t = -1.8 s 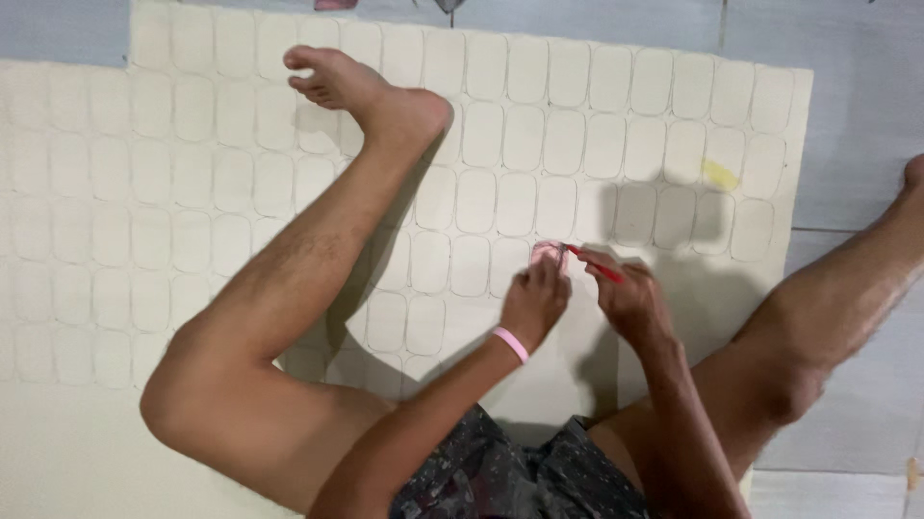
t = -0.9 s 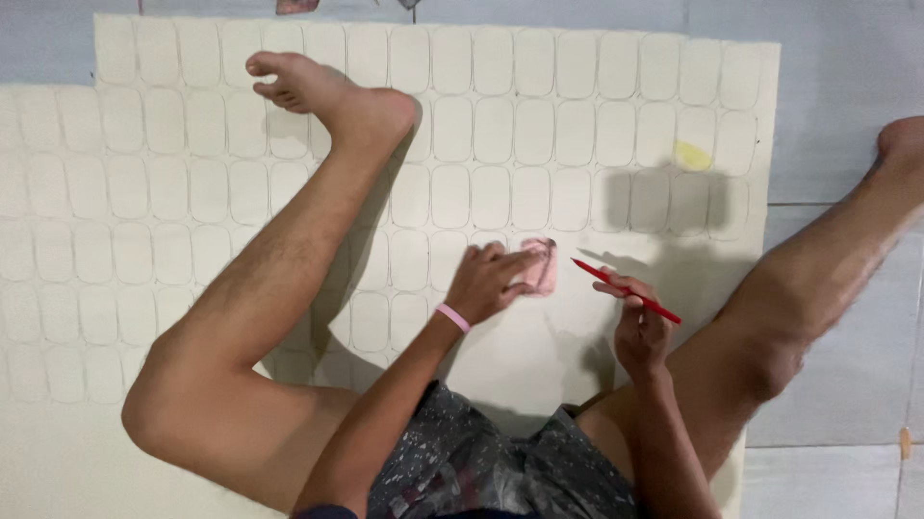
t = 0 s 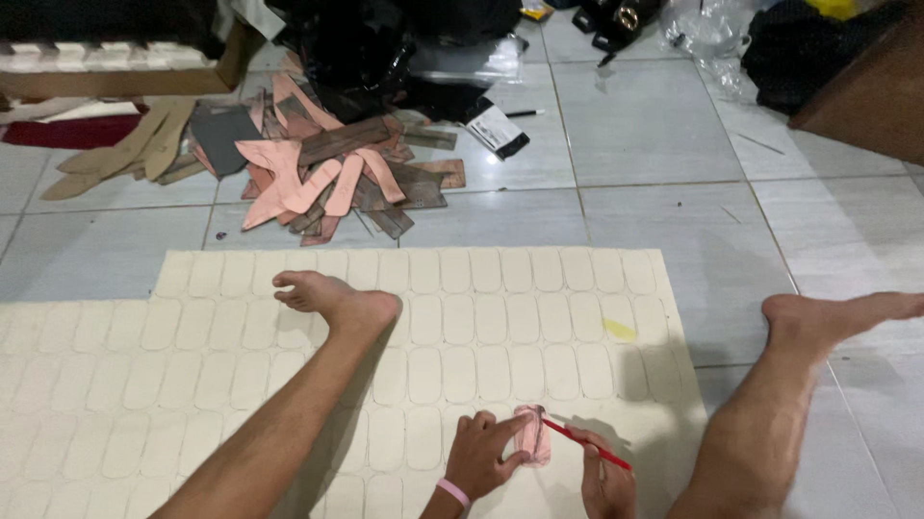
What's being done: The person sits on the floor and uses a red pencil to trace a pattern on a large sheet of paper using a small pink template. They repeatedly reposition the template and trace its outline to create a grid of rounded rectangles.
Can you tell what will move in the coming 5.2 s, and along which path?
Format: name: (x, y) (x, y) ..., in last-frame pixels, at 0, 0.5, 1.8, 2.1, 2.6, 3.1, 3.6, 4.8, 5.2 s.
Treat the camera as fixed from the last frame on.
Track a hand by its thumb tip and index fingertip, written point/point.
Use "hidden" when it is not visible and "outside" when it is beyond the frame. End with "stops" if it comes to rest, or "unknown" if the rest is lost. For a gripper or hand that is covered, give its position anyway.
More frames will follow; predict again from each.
small pink template: (531, 435) (530, 425) (536, 427) (538, 416) (536, 386) (531, 397) (527, 393) (534, 398) (537, 391)
red pencil: (586, 444) (591, 427) (561, 430) (566, 420) (562, 394) (558, 406) (554, 403) (569, 379) (557, 437)
left hand: (528, 460)/(529, 416) (527, 449)/(527, 410) (523, 440)/(520, 417) (518, 420)/(518, 400) (508, 389)/(517, 377) (506, 402)/(515, 389) (526, 414)/(516, 385) (546, 419)/(545, 397) (528, 403)/(533, 404)
right hand: (586, 421)/(586, 412) (569, 433)/(576, 415) (548, 453)/(554, 412) (552, 436)/(558, 400) (548, 412)/(554, 375) (546, 425)/(550, 388) (543, 421)/(545, 386) (572, 381)/(556, 376) (562, 441)/(540, 422)

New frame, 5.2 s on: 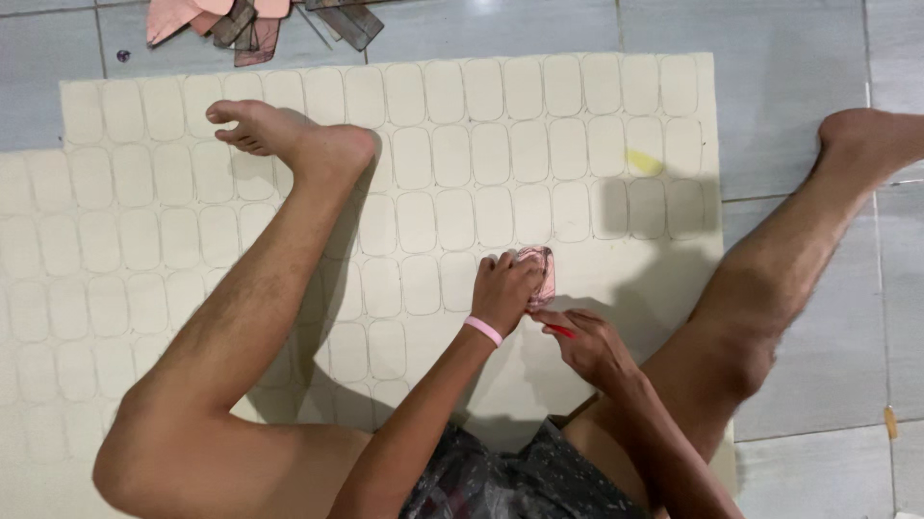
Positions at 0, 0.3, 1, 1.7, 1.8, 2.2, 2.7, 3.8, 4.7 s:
small pink template: (537, 275) (539, 275) (563, 273) (563, 272) (562, 273) (562, 277) (556, 277) (546, 284) (563, 286)
red pencil: (556, 327) (597, 307) (627, 292) (624, 294) (623, 294) (635, 270) (572, 257) (630, 324) (678, 365)
left hand: (526, 287)/(532, 288) (532, 299)/(531, 287) (559, 298)/(558, 278) (559, 297)/(558, 277) (559, 298)/(559, 278) (579, 290)/(575, 289) (551, 299)/(558, 272) (545, 308)/(547, 274) (559, 308)/(559, 272)
right hand: (560, 330)/(538, 312) (599, 311)/(580, 295) (632, 288)/(617, 279) (629, 289)/(615, 282) (628, 289)/(614, 282) (633, 272)/(614, 264) (581, 275)/(568, 273) (629, 326)/(616, 310) (681, 363)/(667, 350)

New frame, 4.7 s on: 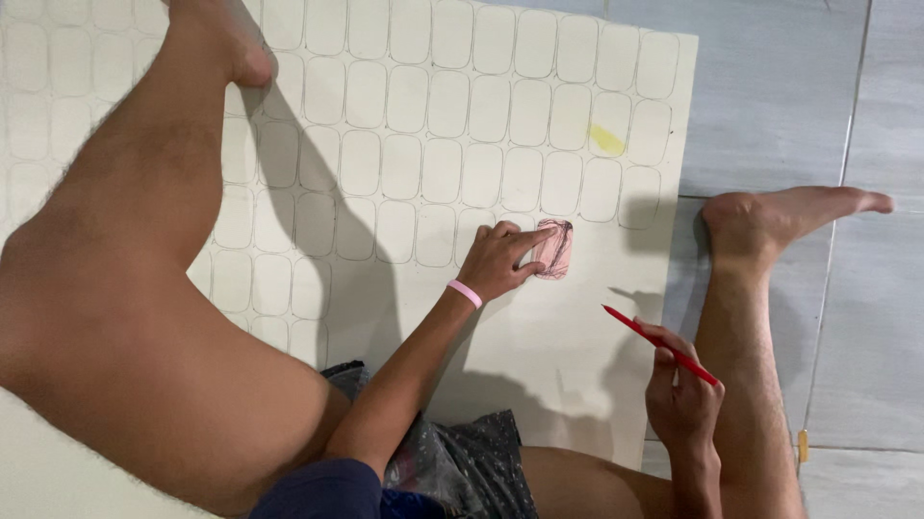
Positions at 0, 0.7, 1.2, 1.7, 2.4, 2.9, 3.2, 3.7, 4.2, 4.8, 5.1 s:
small pink template: (552, 249) (551, 244) (561, 244) (561, 255) (555, 245) (568, 248) (586, 250) (586, 248) (589, 249) (597, 252) (589, 244)
red pencil: (661, 345) (646, 275) (569, 252) (584, 253) (566, 297) (633, 278) (642, 277) (644, 274) (663, 260) (633, 225) (612, 293)
left hand: (544, 272)/(551, 234) (539, 262)/(547, 233) (563, 273)/(565, 262) (563, 271)/(565, 257) (543, 258)/(544, 244) (563, 272)/(570, 243) (579, 271)/(585, 238) (578, 268)/(583, 235) (580, 270)/(589, 253) (605, 285)/(604, 273) (576, 259)/(587, 250)
right hand: (665, 342)/(652, 328) (653, 272)/(633, 261) (572, 268)/(560, 272) (591, 247)/(570, 236) (578, 300)/(558, 286) (637, 280)/(623, 265) (645, 276)/(632, 261) (645, 272)/(633, 258) (665, 255)/(648, 245) (637, 240)/(621, 225) (628, 292)/(614, 280)

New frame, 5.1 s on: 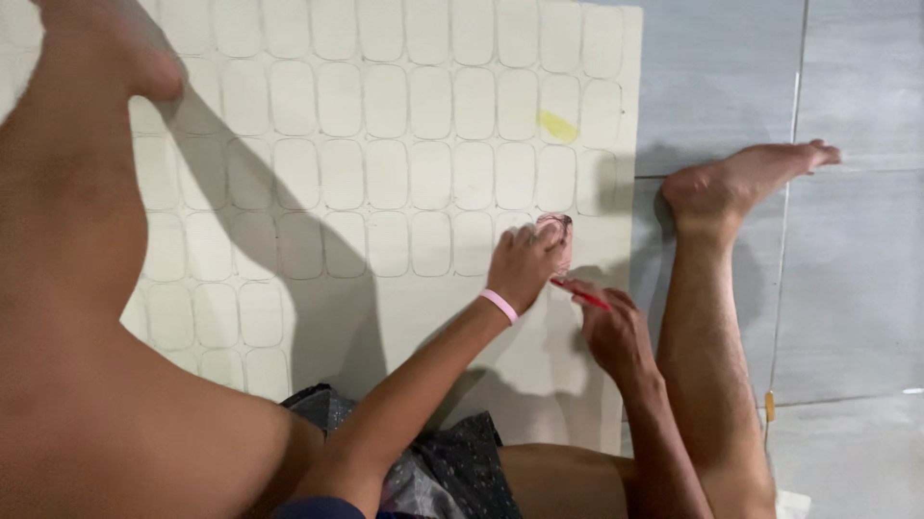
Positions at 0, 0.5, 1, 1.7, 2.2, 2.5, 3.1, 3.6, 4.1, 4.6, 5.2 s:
small pink template: (554, 244) (552, 246) (555, 245) (589, 252) (589, 245) (593, 244) (585, 252) (591, 252) (591, 245) stops
red pencil: (580, 293) (600, 236) (592, 294) (638, 277) (665, 270) (667, 268) (601, 248) (627, 226) (609, 287) (661, 261) (626, 220)
left hand: (543, 259)/(553, 250) (536, 258)/(550, 241) (541, 260)/(547, 257) (576, 273)/(591, 233) (582, 270)/(583, 223) (581, 265)/(586, 224) (584, 271)/(591, 268) (599, 282)/(595, 264) (576, 254)/(582, 254) (576, 287)/(587, 258) (371, 348)/(364, 314)
right hand: (596, 290)/(581, 279) (599, 237)/(586, 225) (592, 299)/(577, 291) (640, 277)/(629, 263) (671, 265)/(659, 257) (673, 264)/(660, 255) (606, 267)/(605, 269) (635, 234)/(621, 231) (613, 293)/(599, 280) (661, 262)/(654, 252) (576, 238)/(608, 232)

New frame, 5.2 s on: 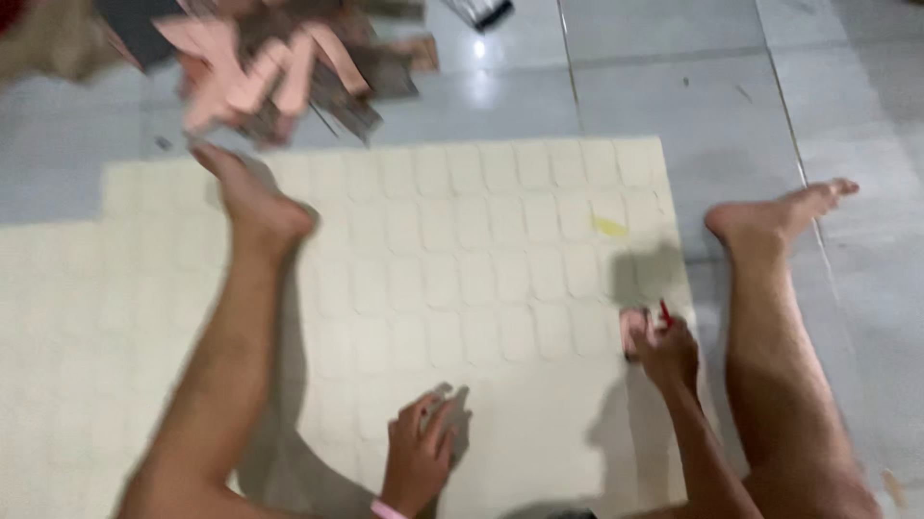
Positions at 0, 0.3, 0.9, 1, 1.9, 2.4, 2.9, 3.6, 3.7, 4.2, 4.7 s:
small pink template: (637, 333) (669, 361) (554, 393) (509, 419) (477, 399) (469, 406) (461, 419) (453, 425) (453, 425) (435, 424) (433, 419)
red pencil: (666, 314) (573, 384) (579, 403) (572, 404) (508, 408) (499, 410) (514, 425) (504, 437) (502, 439) (487, 438) (484, 435)
left hand: (454, 430)/(448, 398) (449, 416)/(449, 386) (485, 433)/(481, 419) (481, 426)/(481, 417) (468, 420)/(460, 417) (450, 421)/(451, 426) (417, 421)/(423, 419) (392, 407)/(398, 391) (389, 400)/(396, 378) (398, 426)/(420, 408) (395, 424)/(420, 406)
right hand: (624, 332)/(652, 327) (559, 380)/(575, 367) (503, 411)/(521, 386) (501, 419)/(519, 392) (482, 403)/(502, 376) (492, 415)/(497, 388) (477, 433)/(492, 391) (469, 456)/(479, 415) (465, 449)/(476, 410) (452, 451)/(457, 412) (450, 449)/(453, 409)

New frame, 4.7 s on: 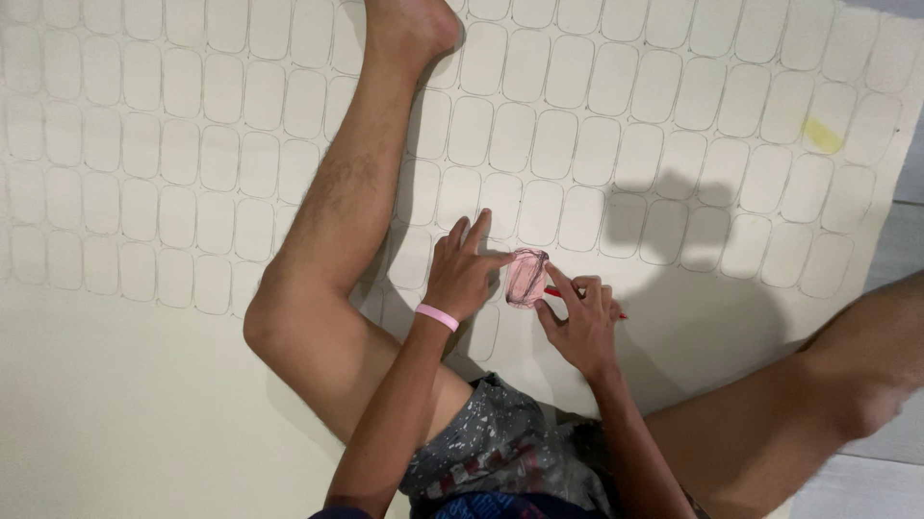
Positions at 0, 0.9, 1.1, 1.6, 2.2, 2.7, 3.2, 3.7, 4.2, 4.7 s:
small pink template: (527, 277) (522, 285) (525, 282) (522, 287) (521, 295) (523, 291) (553, 301) (557, 294) stops
red pencil: (579, 301) (573, 307) (571, 307) (524, 307) (562, 297) (530, 342) (600, 337) (608, 336) (613, 326) (552, 305)
left hand: (482, 273)/(511, 259) (497, 283)/(506, 270) (530, 286)/(521, 256) (534, 322)/(545, 293) (525, 315)/(529, 300) (506, 304)/(519, 283) (540, 315)/(552, 291) (547, 314)/(557, 285) (544, 311)/(554, 284) (562, 314)/(570, 283)
right hand: (538, 307)/(549, 268) (531, 314)/(544, 275) (535, 314)/(545, 278) (536, 331)/(520, 319) (558, 295)/(544, 280) (533, 346)/(519, 327) (601, 340)/(590, 325) (610, 339)/(600, 324) (615, 328)/(604, 316) (560, 326)/(545, 321)

